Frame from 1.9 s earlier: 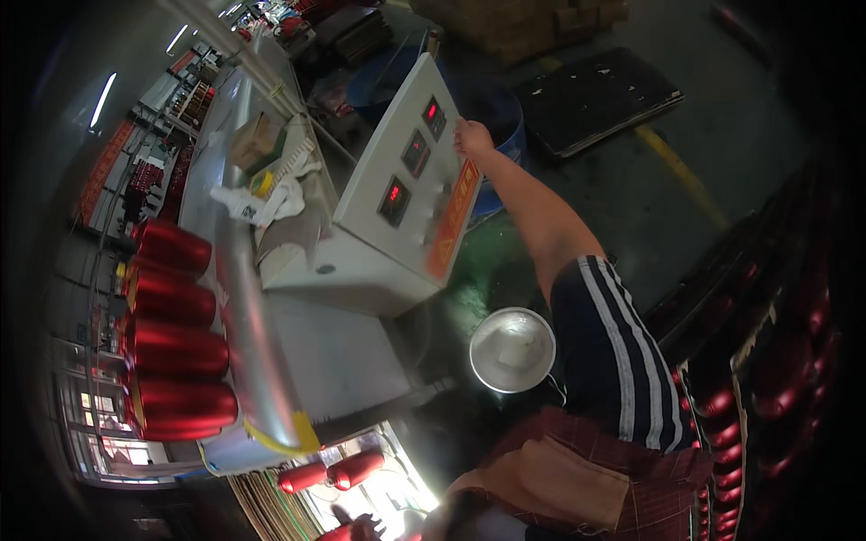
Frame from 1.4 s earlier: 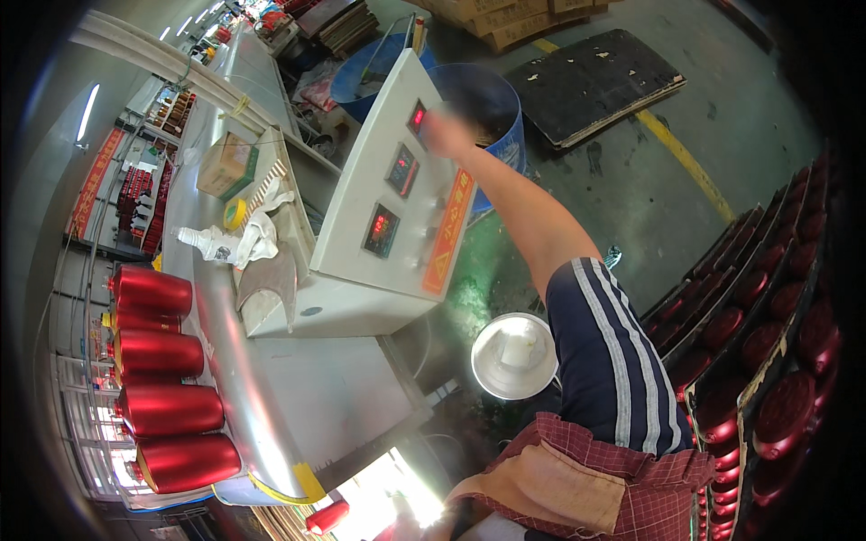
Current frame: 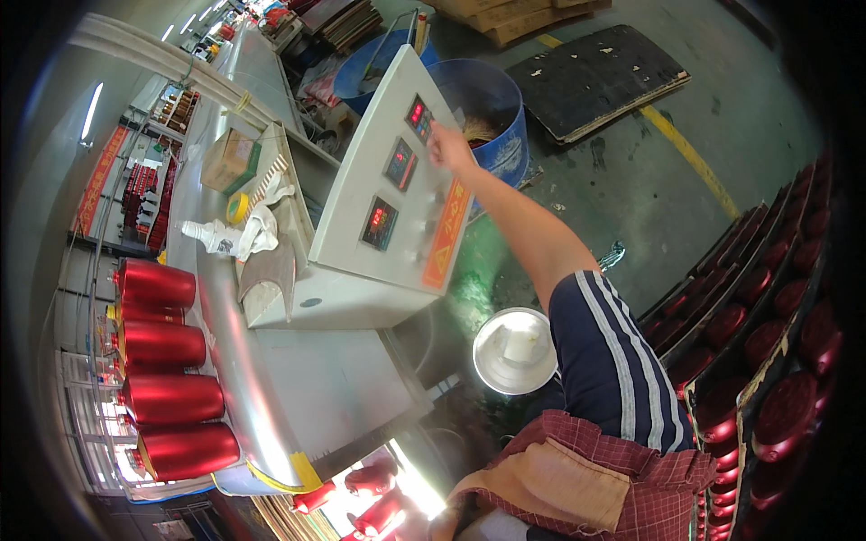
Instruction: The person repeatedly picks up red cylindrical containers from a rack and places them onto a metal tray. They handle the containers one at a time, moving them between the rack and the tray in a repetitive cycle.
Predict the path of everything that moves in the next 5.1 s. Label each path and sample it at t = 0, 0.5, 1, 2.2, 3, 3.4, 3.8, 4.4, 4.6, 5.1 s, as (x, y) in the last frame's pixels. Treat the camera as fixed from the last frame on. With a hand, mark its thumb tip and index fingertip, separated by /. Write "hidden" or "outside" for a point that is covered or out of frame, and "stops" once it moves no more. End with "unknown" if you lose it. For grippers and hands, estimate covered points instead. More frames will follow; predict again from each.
round flat red bottle: hidden hidden hidden hidden hidden hidden outside (494, 421) (490, 416) (498, 505)
round flat red bottle: hidden hidden hidden hidden hidden hidden hidden (576, 385) (577, 374) (572, 422)
left hand: (395, 491)/(394, 487) (419, 500)/(417, 494) outside outside unknown
right hand: (432, 123)/(430, 145) (479, 312)/(474, 324) (528, 488)/(527, 496) outside unknown

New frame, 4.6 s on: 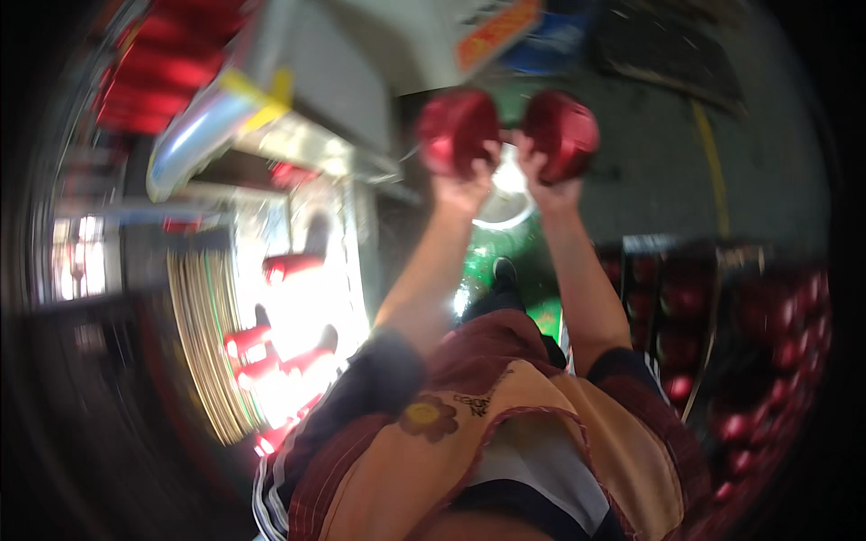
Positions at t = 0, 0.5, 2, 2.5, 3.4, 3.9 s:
round flat red bottle: (457, 133) (424, 249) hidden hidden hidden hidden
round flat red bottle: (559, 135) (545, 166) hidden hidden hidden hidden
round flat red bottle: (675, 508) (675, 508) (675, 508) (675, 508) (527, 320) (460, 126)
round flat red bottle: hidden hidden (671, 523) (671, 523) (634, 467) (556, 159)
left hand: (429, 138)/(476, 119) (387, 253)/(410, 219) (239, 301)/(227, 286) (683, 500)/(707, 501) (478, 302)/(510, 243) (435, 131)/(482, 120)
right hand: (576, 141)/(536, 121) (562, 164)/(517, 147) (611, 433)/(623, 424) (648, 524)/(673, 529) (645, 479)/(683, 448) (571, 157)/(538, 134)

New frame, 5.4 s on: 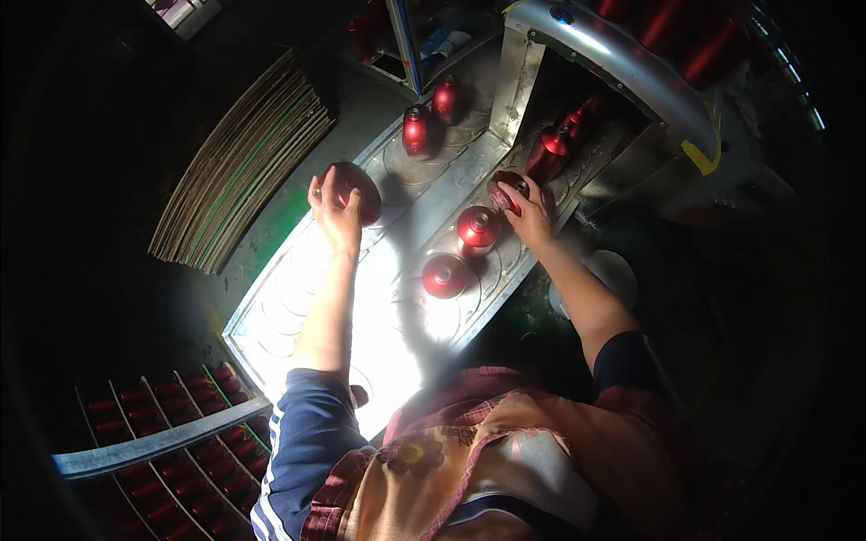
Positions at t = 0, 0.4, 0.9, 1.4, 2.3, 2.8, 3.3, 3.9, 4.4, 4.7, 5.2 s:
round flat red bottle: (352, 193) (349, 188) (314, 234) (314, 234) hidden hidden hidden hidden hidden hidden hidden
round flat red bottle: (509, 191) (520, 137) (520, 137) hidden hidden hidden hidden hidden hidden hidden hidden
round flat red bottle: (418, 130) (418, 130) (363, 162) (342, 196) hidden hidden hidden hidden hidden hidden hidden
round flat red bottle: outside outside outside outside outside outside (668, 529) (706, 271) (704, 232) (696, 263) (477, 362)
round flat red bottle: hidden hidden hidden hidden hidden outside (656, 538) (715, 333) (701, 281) (703, 304) (556, 236)
left hand: (356, 191)/(333, 168) (371, 197)/(357, 174) (372, 156)/(352, 136) (337, 170)/(311, 155) outside outside (657, 509)/(689, 499) (685, 247)/(697, 263) (676, 212)/(698, 235) (664, 246)/(691, 261) (441, 353)/(439, 310)
right hand: (507, 211)/(501, 185) (545, 211)/(549, 182) (614, 339)/(623, 324) (608, 453)/(622, 442) outside outside unknown

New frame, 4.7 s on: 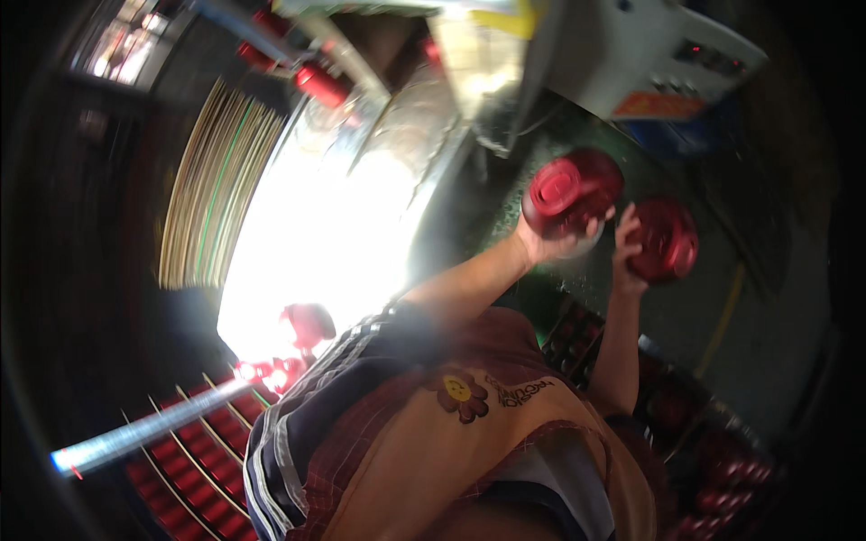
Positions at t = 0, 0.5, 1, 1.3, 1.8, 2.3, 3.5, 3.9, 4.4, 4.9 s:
round flat red bottle: (571, 193) (311, 334) (229, 234) (230, 221) (196, 261) (196, 261) hidden hidden hidden hidden
round flat red bottle: (659, 239) (419, 191) (369, 189) (378, 152) (378, 152) (378, 152) hidden hidden hidden hidden
red metal bottle: hidden hidden (321, 260) (340, 227) (330, 191) (353, 154) hidden hidden hidden hidden
round flat red bottle: hidden hidden (264, 306) (264, 306) (276, 263) (292, 217) hidden hidden hidden hidden
left hand: (548, 174)/(599, 186) (284, 328)/(296, 291) (243, 228)/(224, 219) (256, 224)/(242, 211) (316, 296)/(326, 290) (315, 281)/(323, 272) (462, 435)/(471, 432) outside outside outside
right hand: (668, 242)/(645, 208) (409, 210)/(410, 178) (351, 215)/(330, 195) (342, 252)/(354, 212) (329, 202)/(326, 174) (336, 236)/(345, 198) (478, 445)/(494, 441) (466, 507)/(480, 503) outside outside

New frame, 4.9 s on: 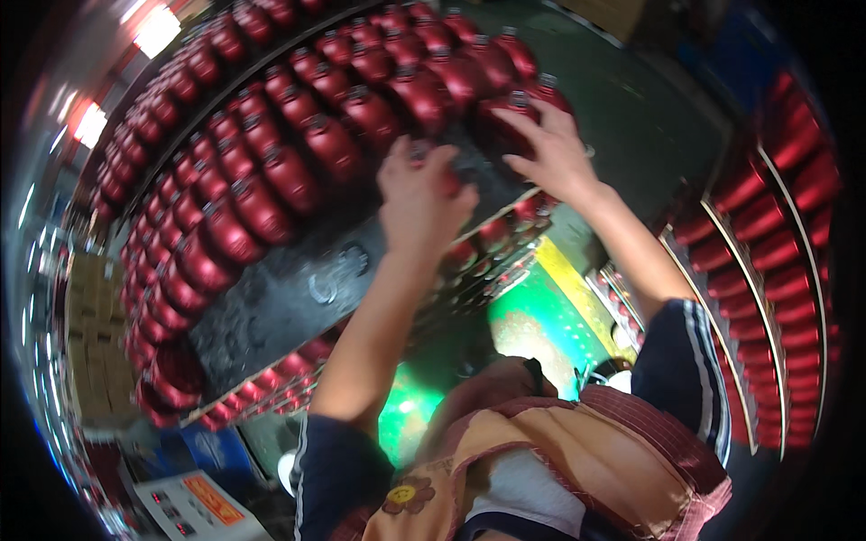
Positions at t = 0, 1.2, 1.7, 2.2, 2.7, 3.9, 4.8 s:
round flat red bottle: (433, 169) (255, 540) outside outside outside (595, 530) (595, 530)
round flat red bottle: (509, 124) (230, 481) (229, 495) (257, 514) outside outside outside
left hand: (463, 191)/(447, 149) outside/(253, 540) outside/(240, 537) outside outside outside outside
right hand: (514, 156)/(501, 110) (228, 474)/(230, 488) (223, 488)/(229, 505) (251, 513)/(268, 527) outside outside outside

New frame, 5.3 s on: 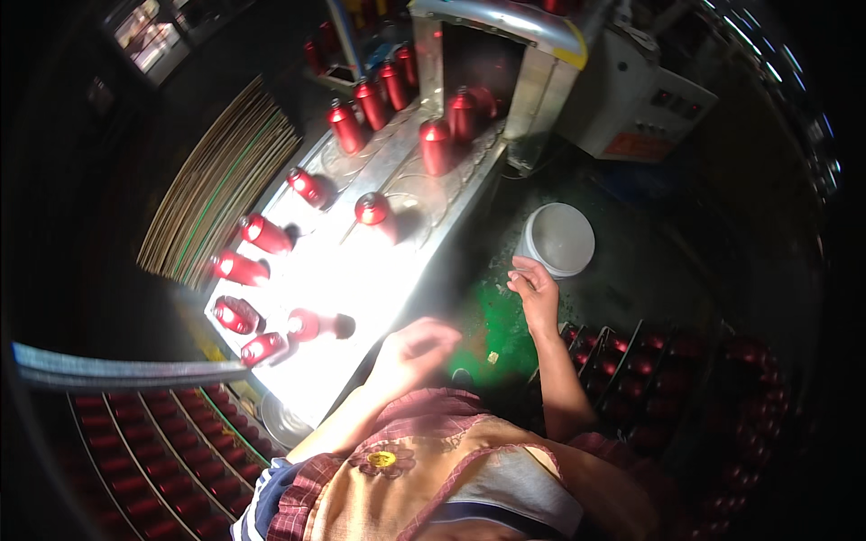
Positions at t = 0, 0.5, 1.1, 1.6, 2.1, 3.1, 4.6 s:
tall red cylindrical bottle: hidden hidden hidden hidden hidden (225, 490) (219, 267)
tall red cylindrical bottle: hidden hidden hidden hidden hidden (191, 446) (261, 211)
left hand: (446, 349)/(454, 339) (321, 473)/(320, 461) unknown
right hand: (512, 277)/(513, 259) (364, 375)/(350, 364) (222, 511)/(210, 517) unknown

